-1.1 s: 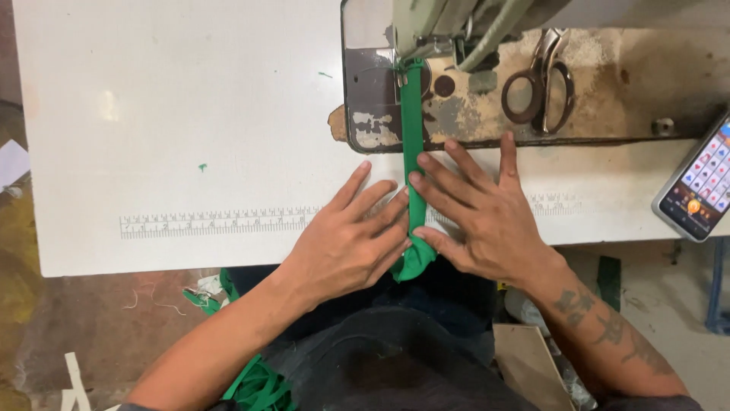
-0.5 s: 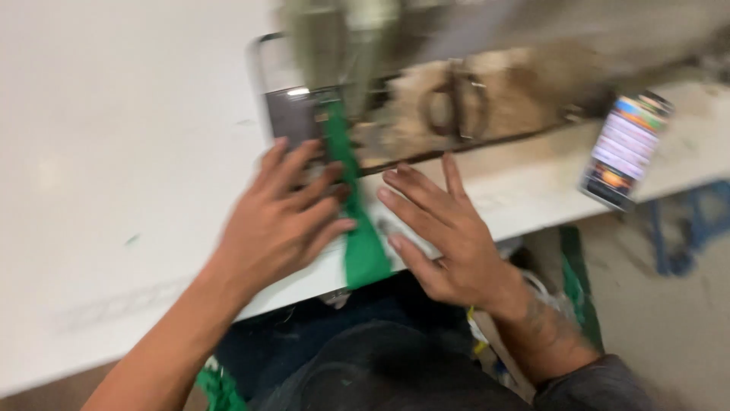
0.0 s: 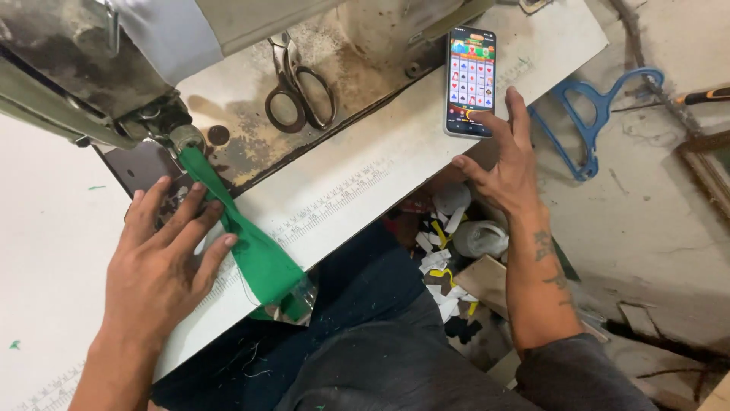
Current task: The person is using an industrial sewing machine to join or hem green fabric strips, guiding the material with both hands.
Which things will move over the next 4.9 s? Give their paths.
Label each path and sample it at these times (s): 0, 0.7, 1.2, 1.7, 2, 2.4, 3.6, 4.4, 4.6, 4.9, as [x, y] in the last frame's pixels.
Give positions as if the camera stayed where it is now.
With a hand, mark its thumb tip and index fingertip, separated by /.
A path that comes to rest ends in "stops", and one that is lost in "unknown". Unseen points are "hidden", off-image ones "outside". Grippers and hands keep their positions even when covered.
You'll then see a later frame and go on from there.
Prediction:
left hand: [232, 240]/[219, 213] [289, 322]/[276, 312] [290, 325]/[283, 324] [253, 300]/[246, 289] [265, 280]/[261, 256] [263, 291]/[264, 258] [237, 270]/[241, 232] [282, 316]/[251, 305] [286, 314]/[244, 300] [288, 311]/[257, 300]
right hand: [461, 158]/[481, 112] [273, 284]/[271, 252] [292, 309]/[256, 290] [291, 301]/[276, 287] [296, 302]/[277, 287] [275, 236]/[249, 206] [260, 227]/[217, 198] [357, 249]/[375, 229] [464, 152]/[503, 116] [466, 149]/[489, 111]

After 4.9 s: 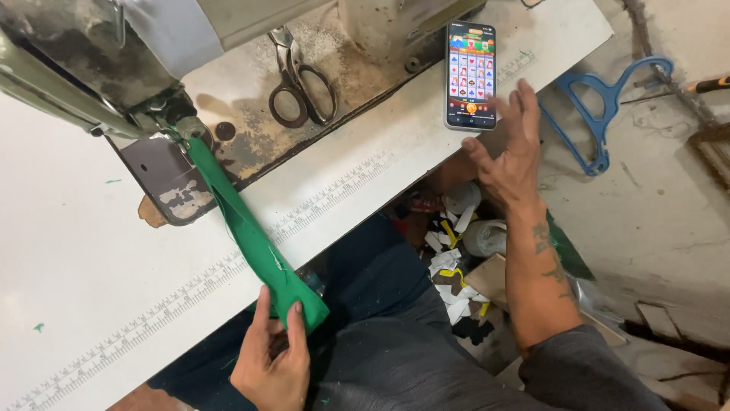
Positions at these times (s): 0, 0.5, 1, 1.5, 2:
left hand: [293, 304]/[263, 292] [295, 309]/[270, 293] [299, 312]/[265, 293] [300, 311]/[276, 296] [272, 274]/[268, 241]
right hand: [467, 142]/[490, 103] [279, 255]/[287, 245] [297, 282]/[252, 271] [299, 299]/[266, 267] [309, 316]/[277, 294]

